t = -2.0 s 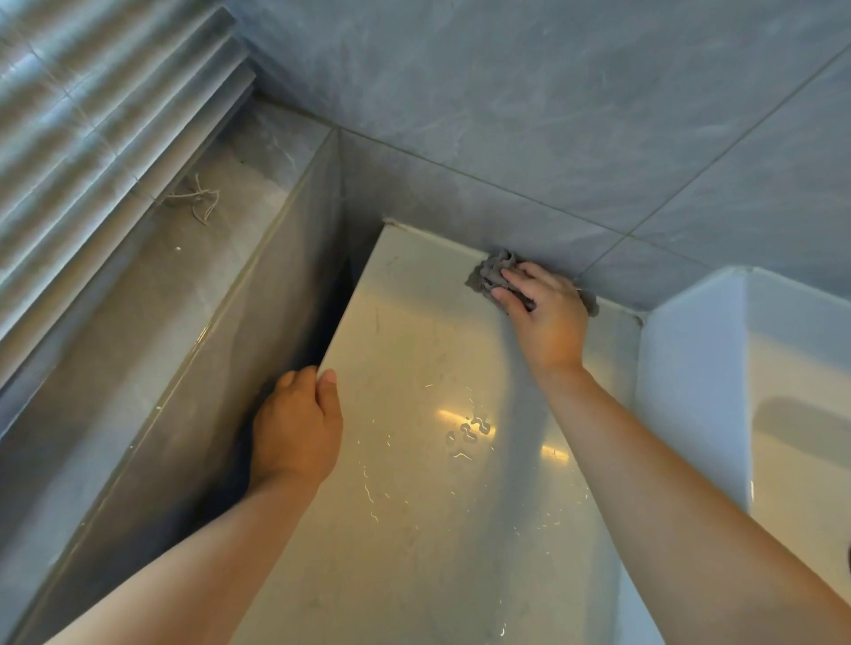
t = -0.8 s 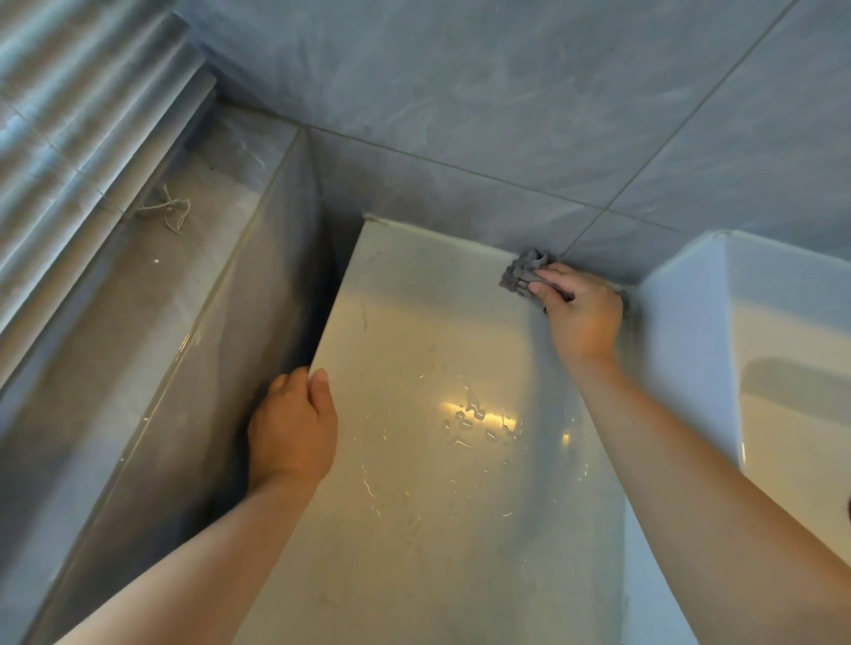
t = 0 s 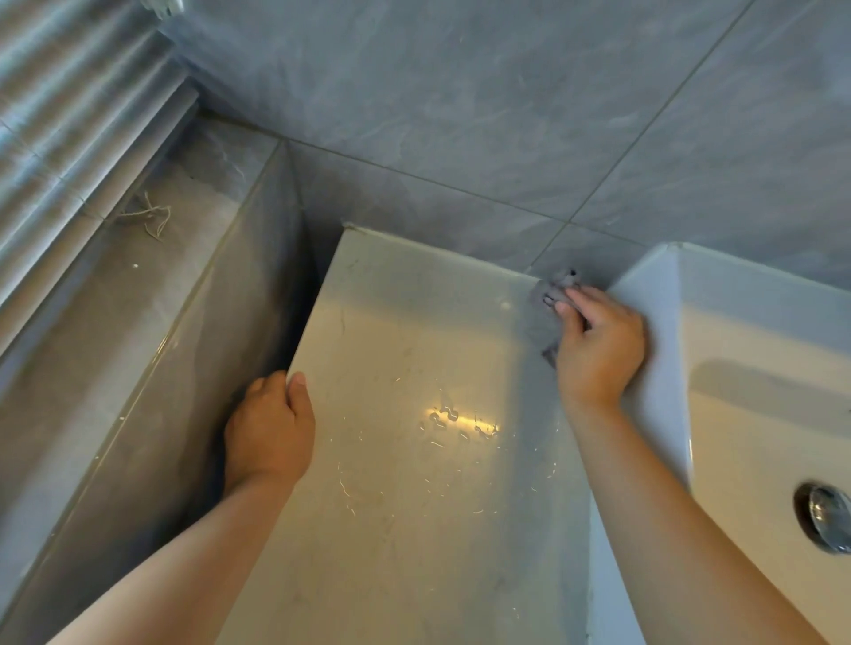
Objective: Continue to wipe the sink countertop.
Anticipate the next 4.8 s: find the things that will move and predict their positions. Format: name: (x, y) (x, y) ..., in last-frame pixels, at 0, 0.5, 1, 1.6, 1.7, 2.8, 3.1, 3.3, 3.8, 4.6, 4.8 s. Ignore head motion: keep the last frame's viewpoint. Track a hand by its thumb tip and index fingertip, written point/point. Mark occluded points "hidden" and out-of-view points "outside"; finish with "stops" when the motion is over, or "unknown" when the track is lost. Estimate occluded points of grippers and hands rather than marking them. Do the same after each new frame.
gray cleaning cloth: (558, 303) (558, 308) (507, 392) (548, 389) (541, 394) (519, 382) (448, 454) (487, 369) (419, 402) (402, 339) (375, 366)
left hand: (292, 376)/(288, 396) (293, 376)/(289, 396) (291, 375)/(288, 395) (292, 374)/(284, 396) (292, 375)/(284, 395) (291, 373)/(284, 394) (291, 374)/(284, 394) (290, 376)/(285, 397) (291, 375)/(289, 399) (267, 469)/(274, 458) (267, 469)/(274, 459)
right hand: (567, 307)/(571, 291) (559, 315)/(559, 303) (517, 396)/(517, 371) (551, 405)/(556, 385) (545, 410)/(552, 388) (525, 395)/(530, 373) (463, 464)/(463, 436) (496, 372)/(497, 347) (433, 416)/(428, 394) (411, 343)/(408, 323) (386, 373)/(382, 352)

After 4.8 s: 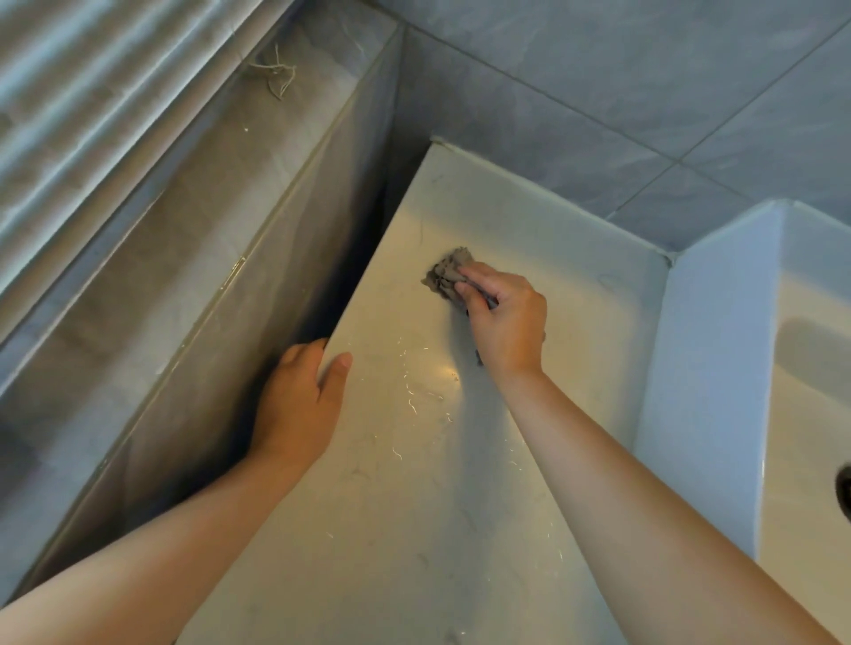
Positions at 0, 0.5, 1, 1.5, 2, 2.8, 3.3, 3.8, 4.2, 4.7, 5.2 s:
gray cleaning cloth: (452, 279) (424, 348) (403, 244) (342, 314) (366, 332) (331, 453) (457, 323) (378, 461) (526, 373) (448, 427) (550, 429)
left hand: (341, 354)/(343, 351) (310, 373)/(302, 351) (300, 403)/(312, 402) (291, 406)/(303, 403) (277, 439)/(291, 437) (276, 438)/(290, 439) (276, 436)/(292, 438) (276, 437)/(290, 440) (276, 437)/(290, 442) (276, 437)/(291, 441) (283, 441)/(276, 409)
right hand: (462, 287)/(461, 267) (430, 341)/(429, 317) (411, 242)/(408, 223) (355, 320)/(347, 299) (382, 334)/(378, 305) (355, 457)/(341, 435) (467, 323)/(466, 302) (396, 475)/(385, 455) (536, 362)/(542, 335) (459, 444)/(453, 423) (560, 419)/(567, 394)

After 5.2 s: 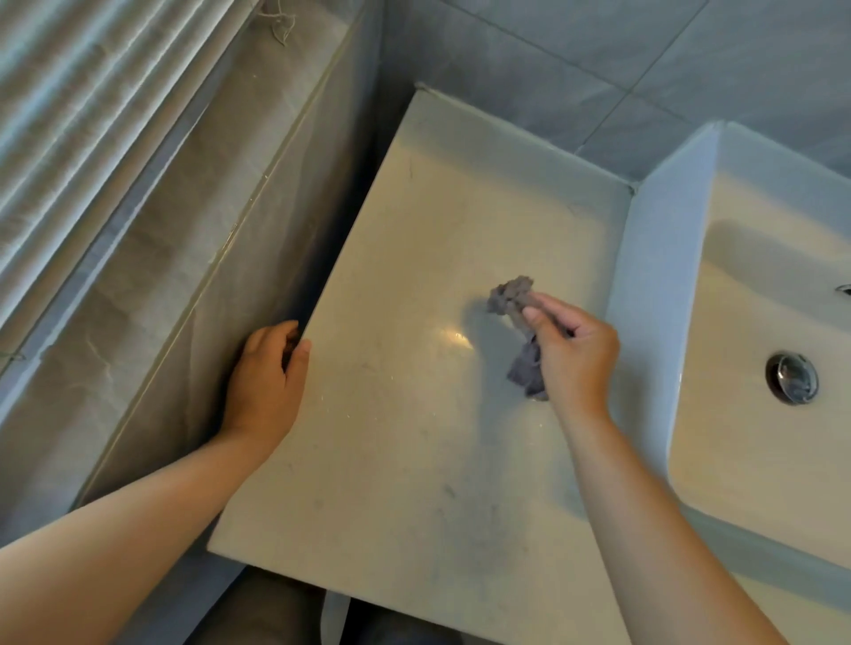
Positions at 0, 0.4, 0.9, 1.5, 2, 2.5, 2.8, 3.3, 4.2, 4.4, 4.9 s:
gray cleaning cloth: (520, 319) (523, 298) (496, 376) (560, 339) (571, 387) (576, 363) (519, 374) (559, 438) (585, 486) (571, 478) (473, 515)
left hand: (303, 341)/(294, 321) (347, 375)/(336, 333) (389, 387)/(372, 340) (388, 391)/(373, 341) (386, 394)/(374, 342) (381, 396)/(373, 341) (382, 398)/(374, 342) (396, 467)/(385, 412) (378, 530)/(351, 450) (372, 517)/(353, 449) (363, 518)/(351, 449)
right hand: (528, 310)/(533, 289) (527, 313)/(528, 294) (506, 381)/(508, 359) (554, 352)/(570, 336) (580, 389)/(598, 369) (557, 380)/(586, 362) (510, 399)/(526, 367) (556, 455)/(570, 427) (581, 500)/(598, 471) (570, 499)/(582, 472) (478, 523)/(490, 493)

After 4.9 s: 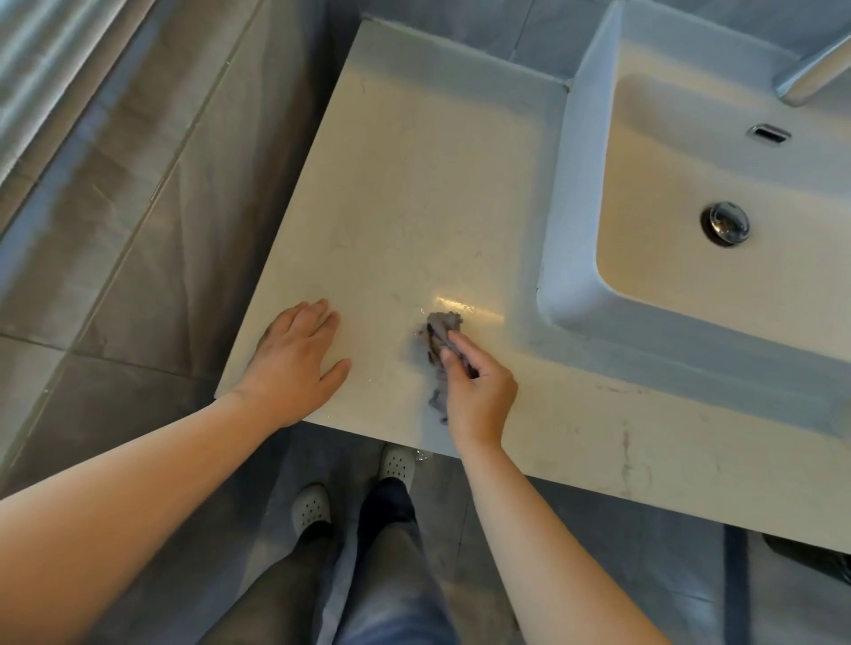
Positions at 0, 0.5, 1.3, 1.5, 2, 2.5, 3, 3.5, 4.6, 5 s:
gray cleaning cloth: (443, 348) (523, 381) (486, 362) (510, 331) (428, 324) (448, 315) (409, 281) (334, 365) (496, 285) (385, 307)
left hand: (347, 356)/(332, 309) (336, 380)/(324, 326) (291, 405)/(276, 353) (292, 405)/(276, 354) (289, 404)/(277, 355) (286, 403)/(276, 355) (285, 401)/(277, 354) (255, 410)/(246, 371) (278, 395)/(270, 358) (252, 396)/(244, 353)
right hand: (448, 354)/(456, 328) (516, 393)/(533, 374) (496, 349)/(509, 329) (515, 328)/(528, 312) (424, 340)/(431, 318) (456, 301)/(467, 283) (410, 288)/(420, 265) (335, 346)/(341, 324) (494, 306)/(507, 292) (391, 337)/(400, 316)

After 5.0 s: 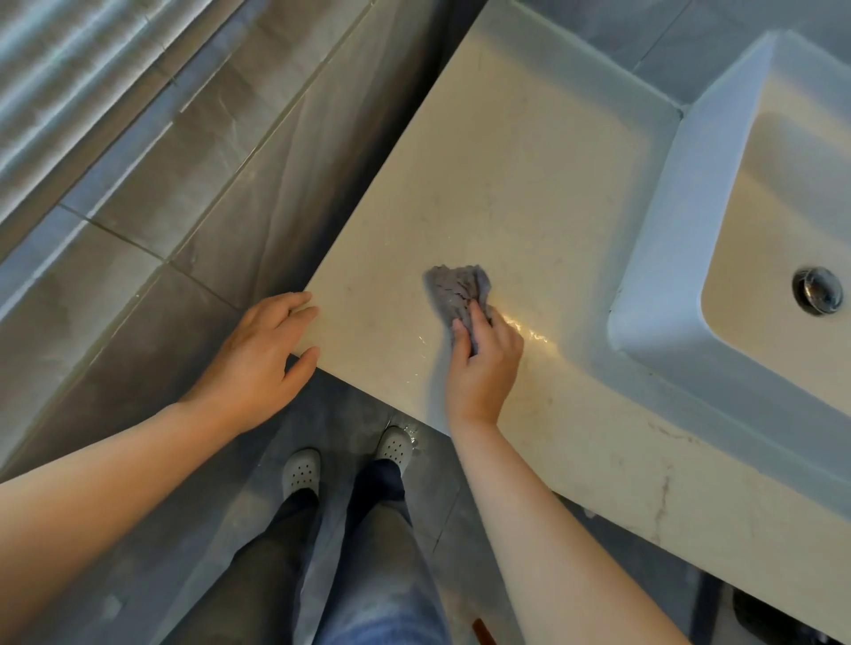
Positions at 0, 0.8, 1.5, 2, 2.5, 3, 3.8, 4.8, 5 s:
gray cleaning cloth: (459, 294) (445, 247) (469, 149) (372, 184) (345, 255) (298, 285) (511, 288) (543, 354) (566, 345)
left hand: (312, 351)/(312, 305) (302, 365)/(298, 314) (301, 342)/(304, 317) (296, 344)/(297, 311) (256, 391)/(247, 357) (231, 414)/(226, 382) (293, 381)/(280, 314) (317, 400)/(305, 324) (322, 404)/(309, 328)
right hand: (458, 326)/(471, 306) (448, 274)/(457, 253) (474, 161)/(483, 146) (383, 208)/(380, 188) (364, 275)/(366, 248) (317, 311)/(317, 285) (511, 305)/(526, 286) (540, 371)/(560, 353) (564, 363)/(584, 350)

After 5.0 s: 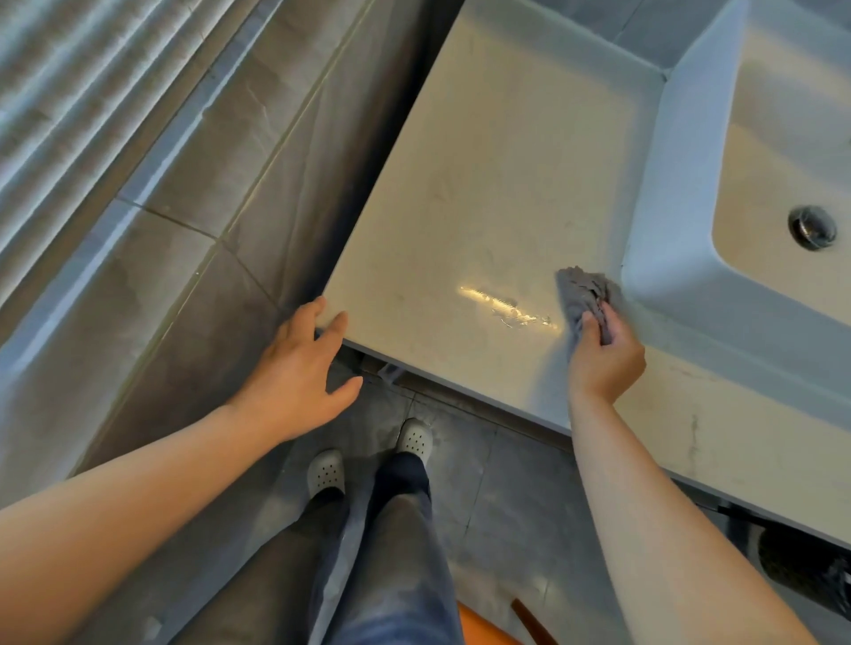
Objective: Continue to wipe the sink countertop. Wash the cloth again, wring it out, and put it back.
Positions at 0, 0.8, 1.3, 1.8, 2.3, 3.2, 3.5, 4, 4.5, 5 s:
gray cleaning cloth: (585, 299) (571, 381) (407, 329) (611, 328) (382, 253) (663, 409) outside outside outside outside
left hand: (366, 374)/(343, 305) (360, 377)/(340, 307) (322, 352)/(309, 296) (335, 352)/(319, 298) (280, 391)/(259, 343) (464, 367)/(465, 331) outside/(836, 297) outside outside outside
right hand: (586, 315)/(602, 302) (567, 398)/(586, 384) (402, 355)/(419, 330) (600, 344)/(619, 335) (382, 278)/(393, 250) (671, 391)/(676, 366) outside outside outside outside

